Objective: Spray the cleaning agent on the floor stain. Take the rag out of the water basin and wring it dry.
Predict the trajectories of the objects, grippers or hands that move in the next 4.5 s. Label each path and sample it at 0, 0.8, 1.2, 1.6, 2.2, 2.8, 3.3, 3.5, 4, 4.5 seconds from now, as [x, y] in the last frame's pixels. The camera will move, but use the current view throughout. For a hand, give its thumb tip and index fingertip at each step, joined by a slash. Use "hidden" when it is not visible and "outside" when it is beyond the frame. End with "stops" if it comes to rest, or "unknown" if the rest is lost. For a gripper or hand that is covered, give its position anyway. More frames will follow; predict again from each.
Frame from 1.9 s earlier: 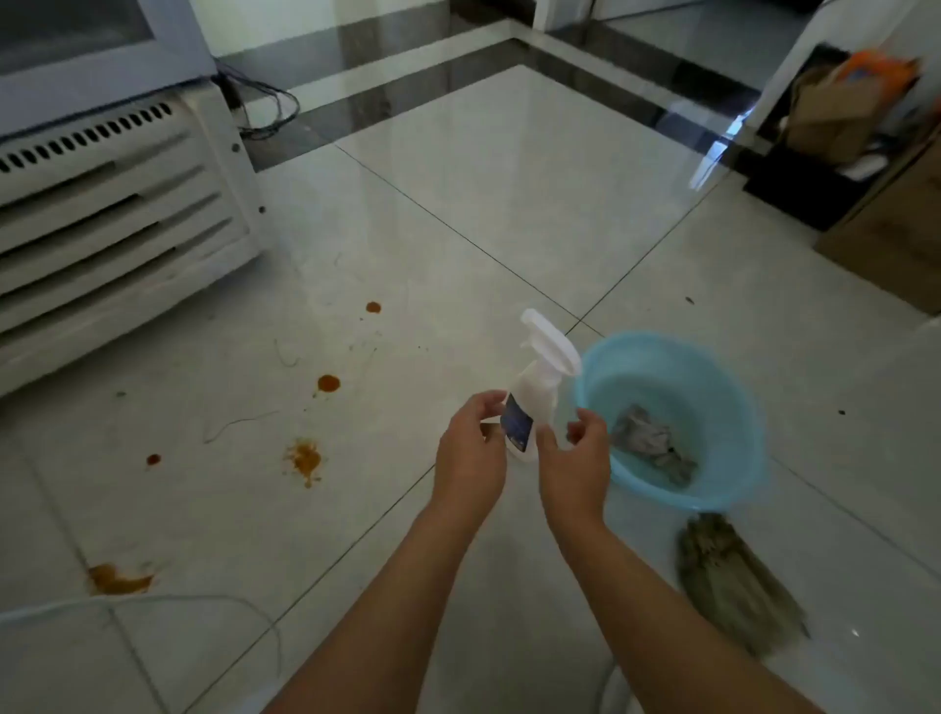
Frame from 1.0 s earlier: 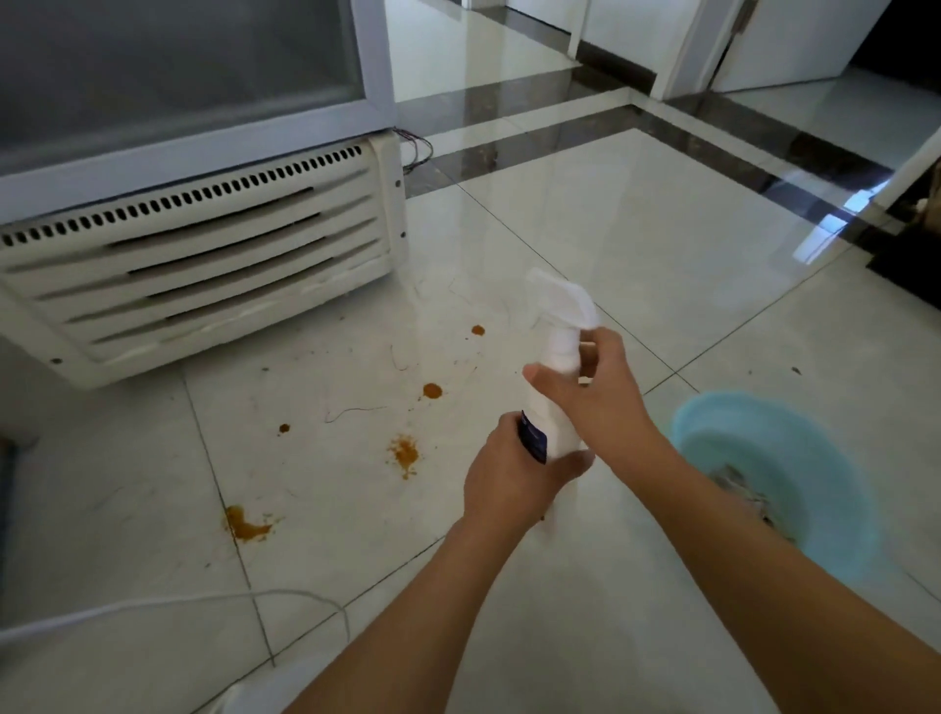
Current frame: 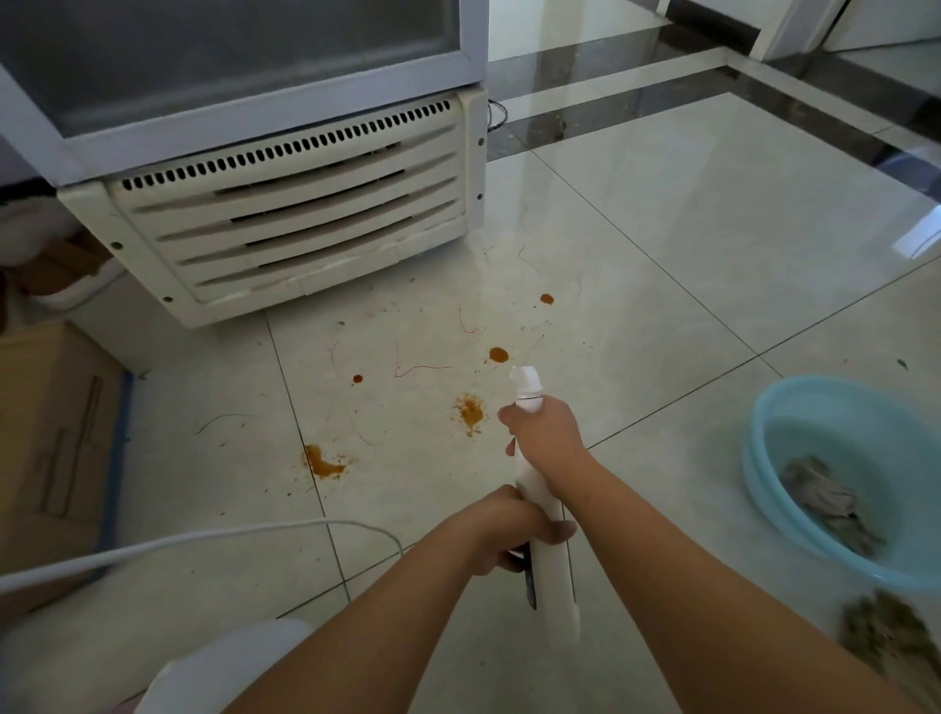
white spray bottle: [543, 501] [500, 519] [440, 517] [528, 500] [695, 384] [693, 361] stops
light blue plastic basin: [853, 483] [853, 483] [853, 483] [853, 483] [853, 483] [853, 483] [853, 483] [831, 475] [715, 512] [703, 518]
small grey rag: [829, 502] [829, 502] [829, 502] [829, 502] [829, 502] [829, 502] [829, 502] [829, 502] [705, 523] [713, 519]
left hand: [567, 536]/[550, 513] [538, 542]/[519, 525] [485, 535]/[467, 526] [554, 537]/[538, 515] [675, 413]/[666, 401] [693, 407]/[665, 371] [809, 495]/[764, 485] [790, 511]/[770, 484] [672, 532]/[654, 506] [740, 491]/[717, 486]
right hand: [507, 412]/[510, 420] [456, 435]/[457, 440] [402, 438]/[404, 441] [490, 411]/[494, 415] [662, 383]/[690, 359] [752, 444]/[759, 415] [873, 533]/[890, 525] [896, 562]/[898, 543] [747, 544]/[754, 539] [746, 521]/[739, 508]

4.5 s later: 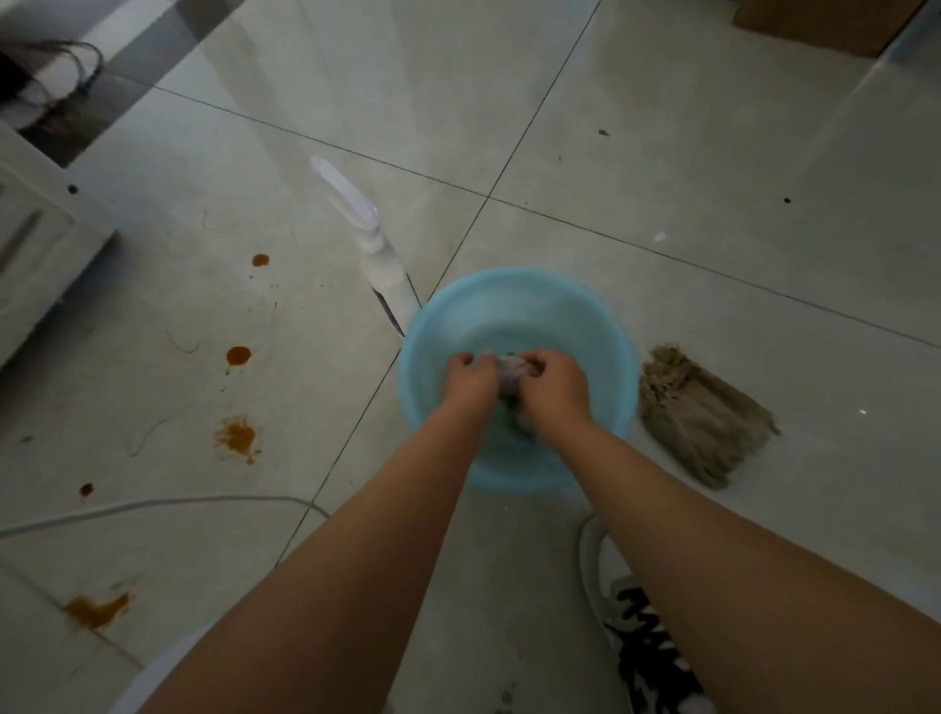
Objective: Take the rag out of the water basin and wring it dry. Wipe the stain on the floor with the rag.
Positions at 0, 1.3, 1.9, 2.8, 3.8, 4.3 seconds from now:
small grey rag: [512, 380] [530, 398] [531, 401] [423, 316] outside outside
left hand: [493, 355]/[483, 359] [526, 350]/[545, 358] [522, 358]/[546, 364] [400, 319]/[392, 305] outside outside
right hand: [515, 376]/[509, 366] [531, 344]/[515, 361] [535, 348]/[523, 367] [416, 334]/[419, 315] outside outside

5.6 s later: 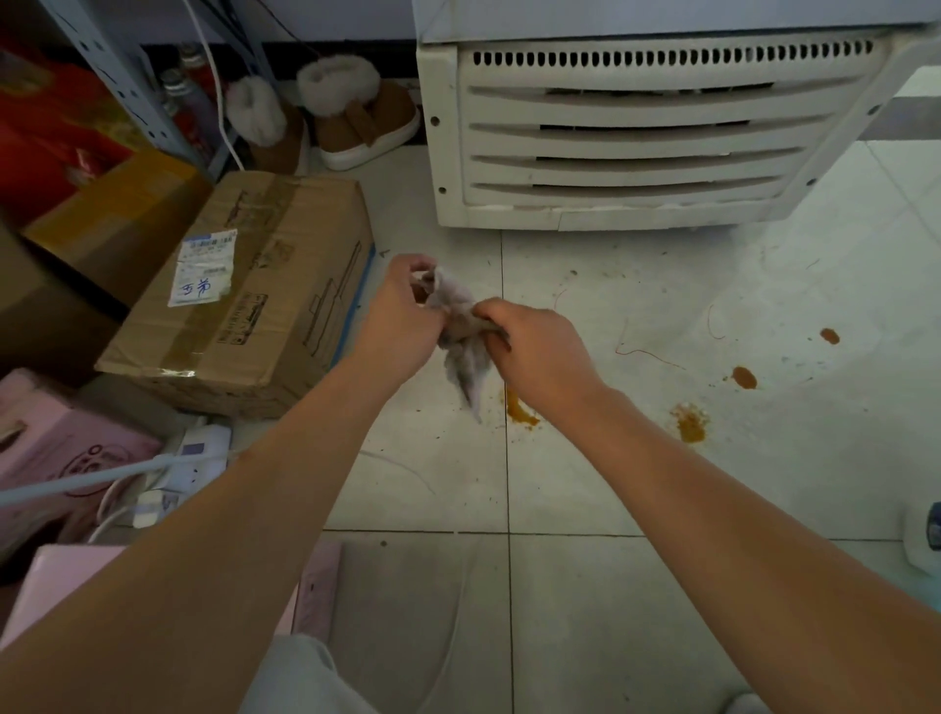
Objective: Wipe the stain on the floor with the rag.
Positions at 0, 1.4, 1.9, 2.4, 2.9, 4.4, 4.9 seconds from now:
small grey rag: [460, 336] [740, 420] [770, 412] [578, 327] [519, 314] [558, 272] [720, 308]
left hand: [448, 307]/[436, 263] [539, 363]/[537, 353] [592, 333]/[596, 322] [541, 306]/[553, 302] [449, 327]/[452, 337] [572, 283]/[567, 271] [739, 329]/[735, 318]
right hand: [483, 318]/[474, 316] [713, 421]/[727, 396] [735, 408]/[756, 388] [539, 344]/[553, 314] [515, 334]/[499, 309] [543, 303]/[557, 266] unknown

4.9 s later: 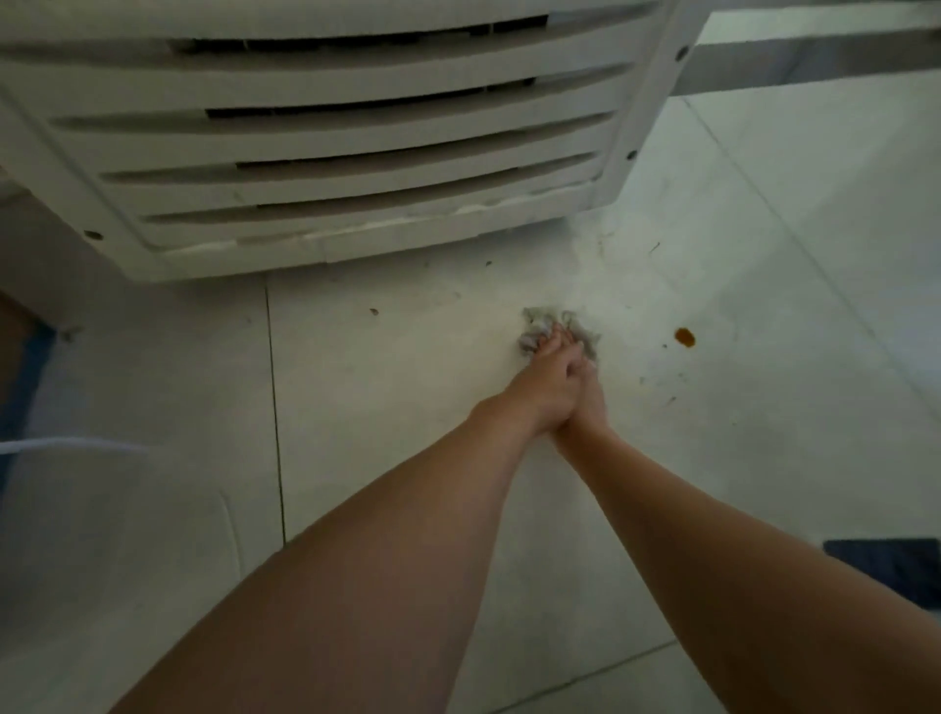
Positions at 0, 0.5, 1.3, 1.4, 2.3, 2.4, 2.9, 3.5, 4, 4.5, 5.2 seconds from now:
small grey rag: [557, 336] [356, 516] [588, 372] [572, 363] [376, 304] [427, 299] [190, 334] [594, 293] [672, 343] [597, 358] [535, 540]
left hand: [582, 364]/[578, 343] [357, 476]/[384, 454] [367, 451]/[416, 413] [328, 446]/[373, 403] [130, 492]/[147, 431] [148, 477]/[170, 416] [160, 382]/[190, 340] [396, 321]/[421, 300] [505, 379]/[528, 354] [584, 411]/[606, 388] [627, 422]/[646, 401]

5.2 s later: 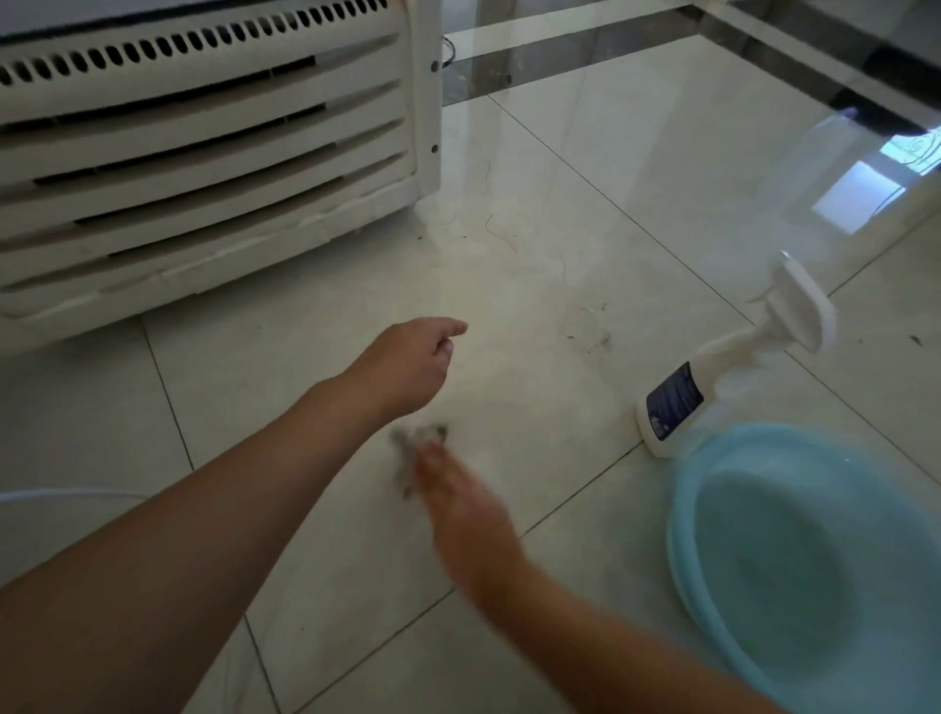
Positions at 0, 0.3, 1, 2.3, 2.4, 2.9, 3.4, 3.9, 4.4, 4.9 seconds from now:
small grey rag: [419, 453] [433, 546] [596, 307] [545, 237] [576, 255] [624, 365] [461, 475] outside [287, 697] [344, 609]
left hand: [448, 338]/[466, 322] [450, 342]/[469, 328] [439, 349]/[459, 331] [413, 277]/[425, 260] [419, 286]/[433, 269] [374, 362]/[395, 345] [167, 488]/[193, 450] outside [230, 610]/[256, 611] [317, 532]/[347, 523]
right hand: [439, 478]/[412, 449] [444, 578]/[426, 563] [598, 320]/[594, 310] [539, 245]/[541, 230] [569, 262]/[575, 247] [612, 373]/[622, 363] [449, 534]/[433, 487] outside [275, 676]/[237, 696] [374, 648]/[328, 612]

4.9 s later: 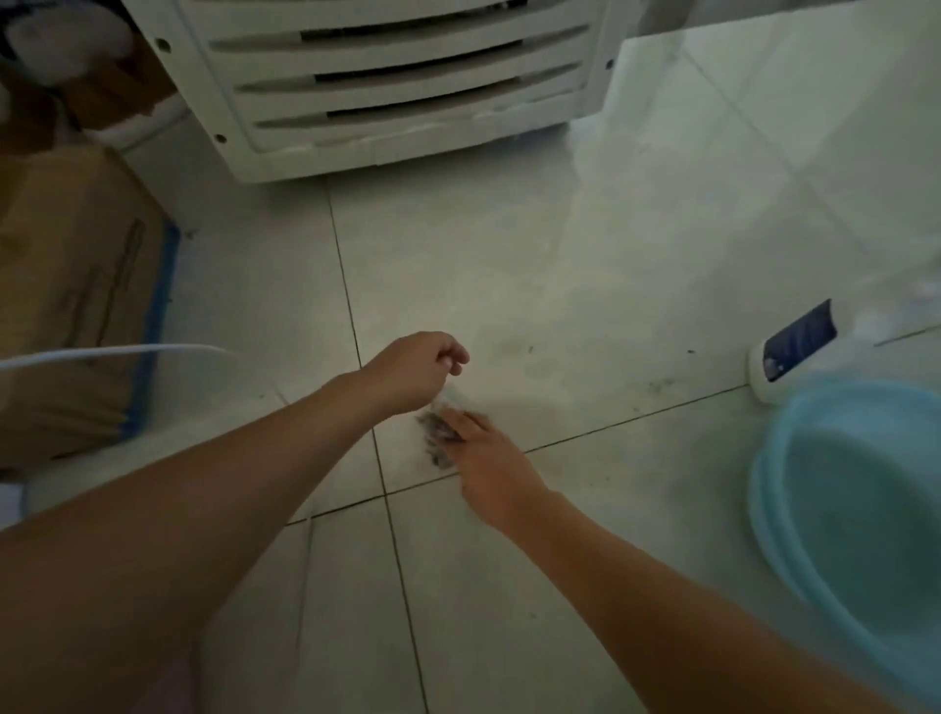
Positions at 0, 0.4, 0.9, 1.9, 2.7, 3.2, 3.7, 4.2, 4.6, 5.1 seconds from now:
small grey rag: [447, 430] [645, 388] [630, 328] [730, 325] [692, 348] [432, 361] [339, 422] [262, 312] [368, 455] [298, 236]
left hand: [446, 355]/[467, 359] [533, 352]/[549, 359] [483, 310]/[504, 310] [489, 336]/[512, 328] [442, 331]/[462, 322] [351, 385]/[378, 363] [270, 376]/[295, 343] [200, 373]/[217, 338] [260, 269]/[283, 246] [288, 234]/[303, 204]
right hand: [465, 466]/[434, 430] [653, 427]/[642, 399] [622, 348]/[618, 339] [709, 345]/[724, 334] [681, 364]/[676, 351] [440, 392]/[434, 376] [357, 436]/[343, 437] [261, 321]/[276, 329] [409, 472]/[400, 492] [297, 266]/[280, 243]

